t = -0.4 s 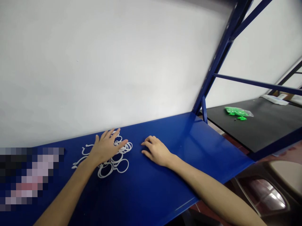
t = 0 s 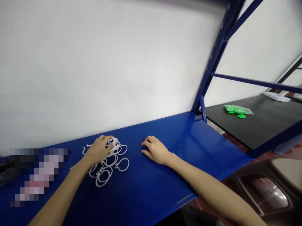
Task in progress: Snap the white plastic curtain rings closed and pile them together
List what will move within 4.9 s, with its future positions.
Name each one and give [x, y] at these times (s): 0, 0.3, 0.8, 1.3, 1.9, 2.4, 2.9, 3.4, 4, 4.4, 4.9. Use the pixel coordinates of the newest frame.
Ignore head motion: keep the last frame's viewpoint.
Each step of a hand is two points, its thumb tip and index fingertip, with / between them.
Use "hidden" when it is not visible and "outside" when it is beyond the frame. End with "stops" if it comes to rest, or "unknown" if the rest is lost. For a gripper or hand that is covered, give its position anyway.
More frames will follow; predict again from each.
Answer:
heap of white curtain rings: [107, 161] [105, 163] [106, 164] [105, 162] [105, 160] [105, 157] [98, 154] [97, 157] stops
white plastic curtain ring: [123, 164] [123, 164] [123, 164] [123, 164] [123, 164] [123, 164] [121, 160] [122, 165] [131, 158] [138, 145] [134, 156]
left hand: [114, 142]/[113, 137] [114, 143]/[114, 141] [117, 147]/[116, 141] [102, 154]/[95, 147] [110, 166]/[104, 144] [113, 156]/[108, 142] [124, 163]/[125, 148] [120, 164]/[126, 161] [133, 148]/[133, 140] [132, 149]/[133, 142] [135, 152]/[136, 154]
right hand: [142, 151]/[141, 146] [142, 152]/[141, 146] [142, 152]/[141, 146] [142, 152]/[141, 146] [142, 153]/[141, 147] [142, 153]/[141, 147] [142, 153]/[141, 147] [141, 152]/[140, 147] [133, 161]/[134, 154] [141, 145]/[142, 141] [140, 158]/[136, 159]

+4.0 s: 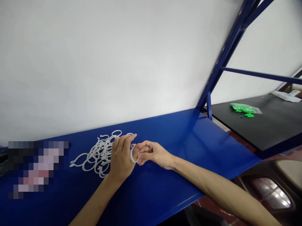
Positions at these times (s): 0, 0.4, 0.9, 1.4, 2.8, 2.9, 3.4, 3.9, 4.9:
white plastic curtain ring: [134, 154] [142, 141] [137, 152] [162, 136] stops
white plastic curtain ring: hidden hidden hidden [126, 154] [147, 149] [142, 150] [139, 152] [160, 135] [160, 134]
white plastic curtain ring: [127, 138] [127, 138] [127, 138] [127, 138] [127, 138] [127, 138] [127, 138] [135, 133] [142, 143]
left hand: [137, 144]/[136, 136] [136, 144]/[137, 137] [138, 147]/[140, 150] [131, 156]/[125, 156] [142, 149]/[143, 150] [139, 146]/[140, 146] [137, 150]/[141, 147] [139, 146]/[137, 134] [139, 146]/[140, 142]
right hand: [137, 157]/[137, 150] [145, 141]/[146, 137] [144, 155]/[140, 155] [163, 133]/[163, 133] [146, 141]/[144, 142] [144, 145]/[143, 145] [145, 152]/[142, 157] [160, 132]/[158, 131] [147, 141]/[145, 139]

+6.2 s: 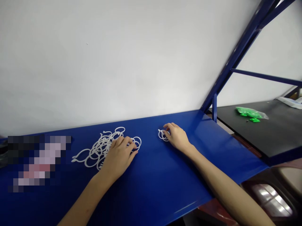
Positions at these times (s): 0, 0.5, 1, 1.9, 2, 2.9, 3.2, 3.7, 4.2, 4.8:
white plastic curtain ring: [136, 142] [139, 144] [149, 148] [149, 151] [150, 148] [147, 150] [164, 132] stops
white plastic curtain ring: hidden hidden hidden [136, 144] [136, 145] [139, 143] [140, 145] [145, 144] [148, 143] [146, 157]
left hand: [136, 149]/[136, 149] [137, 147]/[138, 147] [142, 151]/[144, 146] [139, 148]/[139, 135] [138, 149]/[139, 134] [144, 148]/[143, 150] [140, 150]/[141, 150] [146, 151]/[147, 152] [141, 147]/[140, 149] [134, 145]/[137, 145]
right hand: [165, 131]/[164, 128] [160, 132]/[159, 127] [151, 143]/[151, 142] [153, 146]/[148, 145] [153, 143]/[149, 142] [150, 146]/[147, 146] [166, 128]/[163, 125] [147, 148]/[148, 148] [152, 142]/[152, 140] [148, 152]/[146, 152]

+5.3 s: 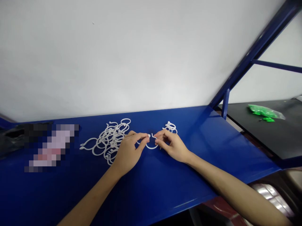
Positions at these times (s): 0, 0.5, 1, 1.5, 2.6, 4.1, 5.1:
white plastic curtain ring: [151, 142] [152, 144] [179, 124] stops
white plastic curtain ring: [139, 141] [141, 138] [142, 136] [153, 138] [153, 145] [181, 132] [181, 132]
white plastic curtain ring: [126, 122] [126, 122] [126, 122] [126, 122] [126, 122] [153, 144] [151, 145]
left hand: [147, 138]/[150, 137] [148, 140]/[151, 141] [143, 140]/[142, 141] [152, 145]/[154, 145] [151, 141]/[154, 138] [152, 152]/[160, 152] [149, 144]/[149, 146]
right hand: [156, 140]/[155, 138] [156, 145]/[154, 145] [181, 122]/[179, 123] [158, 136]/[158, 135] [157, 144]/[155, 147] [159, 137]/[156, 132] [157, 144]/[154, 146]

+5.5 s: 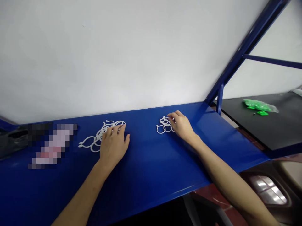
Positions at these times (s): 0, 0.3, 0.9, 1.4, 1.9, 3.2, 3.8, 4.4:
white plastic curtain ring: hidden [125, 129] [148, 138] [156, 155] [156, 151] [145, 145] [166, 123] hidden
white plastic curtain ring: hidden [120, 126] [141, 136] [135, 137] [135, 137] [135, 137] [138, 136] [145, 137]
left hand: [128, 134]/[126, 125] [125, 134]/[127, 130] [134, 135]/[139, 134] [136, 138]/[137, 138] [136, 136]/[136, 134] [142, 141]/[145, 144] [138, 140]/[138, 141] [149, 145]/[149, 148]
right hand: [169, 118]/[167, 117] [173, 119]/[172, 120] [154, 133]/[152, 128] [151, 148]/[151, 143] [159, 146]/[158, 146] [149, 146]/[147, 148] [165, 121]/[164, 121] [149, 139]/[149, 136]

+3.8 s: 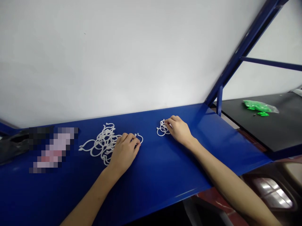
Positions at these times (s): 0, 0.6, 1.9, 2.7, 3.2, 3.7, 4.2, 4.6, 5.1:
white plastic curtain ring: [138, 139] [146, 140] [168, 123] hidden hidden hidden hidden hidden hidden
white plastic curtain ring: hidden hidden hidden [138, 135] [141, 142] [144, 142] [145, 144] [145, 145] [170, 120]
left hand: [139, 143]/[139, 144] [150, 148]/[149, 150] [122, 140]/[125, 134] [136, 136]/[135, 132] [147, 146]/[144, 136] [146, 143]/[146, 137] [143, 141]/[145, 140] [142, 143]/[147, 141] [120, 142]/[124, 140]
right hand: [165, 123]/[165, 123] [149, 142]/[150, 139] [167, 120]/[165, 118] [152, 138]/[150, 134] [150, 145]/[147, 142] [150, 142]/[148, 140] [149, 145]/[150, 147] [150, 146]/[147, 147] [171, 118]/[170, 117]

